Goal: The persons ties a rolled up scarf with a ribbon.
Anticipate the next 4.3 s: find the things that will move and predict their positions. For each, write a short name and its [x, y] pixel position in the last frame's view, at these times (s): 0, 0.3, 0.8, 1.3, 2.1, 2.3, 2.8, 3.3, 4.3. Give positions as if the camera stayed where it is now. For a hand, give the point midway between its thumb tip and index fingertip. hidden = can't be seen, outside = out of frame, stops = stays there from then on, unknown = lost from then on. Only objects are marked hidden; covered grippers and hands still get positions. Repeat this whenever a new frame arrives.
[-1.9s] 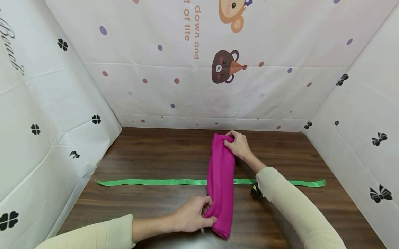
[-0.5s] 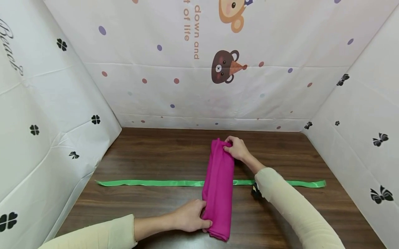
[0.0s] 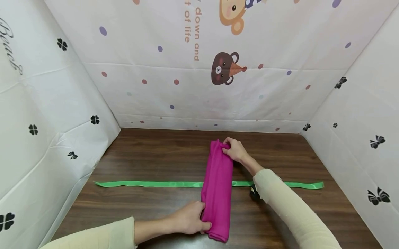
left hand: [211, 227] [211, 227] [208, 211] [207, 209] [213, 216] [216, 216] [214, 220] [210, 221] [211, 219]

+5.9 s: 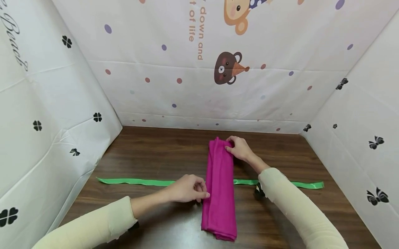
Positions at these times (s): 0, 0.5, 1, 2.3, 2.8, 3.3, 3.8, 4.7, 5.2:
left hand: [208, 199] [207, 183] [205, 180] [200, 175] [198, 175] [196, 175] [195, 174] [191, 177] [189, 178]
right hand: [227, 145] [227, 145] [229, 146] [234, 151] [235, 153] [236, 155] [239, 156] [242, 159] [245, 160]

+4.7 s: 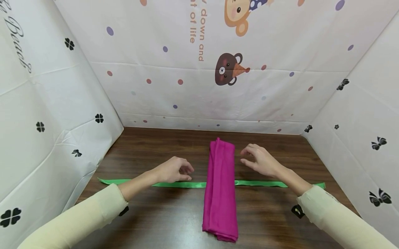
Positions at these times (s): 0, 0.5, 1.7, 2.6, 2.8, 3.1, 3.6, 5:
left hand: [192, 178] [190, 179] [179, 180] [174, 179] [173, 180] [172, 180] [169, 182] [161, 185]
right hand: [243, 160] [246, 161] [251, 163] [258, 166] [259, 167] [261, 168] [264, 170] [272, 182]

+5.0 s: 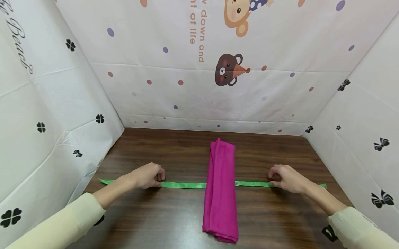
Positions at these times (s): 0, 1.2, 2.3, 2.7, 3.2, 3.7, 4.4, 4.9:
left hand: [162, 186] [159, 187] [159, 183] [160, 181] [159, 179] [161, 175] [164, 173] [164, 167]
right hand: [272, 183] [275, 187] [277, 186] [278, 185] [278, 184] [279, 180] [275, 176] [272, 173]

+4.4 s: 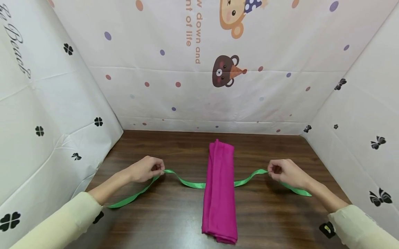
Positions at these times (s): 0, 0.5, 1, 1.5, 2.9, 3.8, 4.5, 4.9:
left hand: [162, 174] [162, 168] [164, 166] [167, 164] [181, 155] [181, 155] [178, 162] [173, 165]
right hand: [273, 176] [270, 173] [269, 171] [267, 168] [260, 164] [257, 163] [260, 166] [261, 165]

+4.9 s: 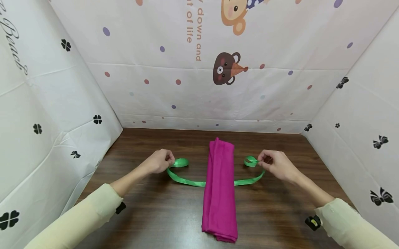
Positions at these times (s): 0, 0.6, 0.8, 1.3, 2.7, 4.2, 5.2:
left hand: [173, 164] [183, 156] [186, 153] [191, 150] [207, 150] [220, 153] [221, 153]
right hand: [262, 164] [258, 158] [257, 157] [253, 155] [237, 147] [224, 151] [222, 151]

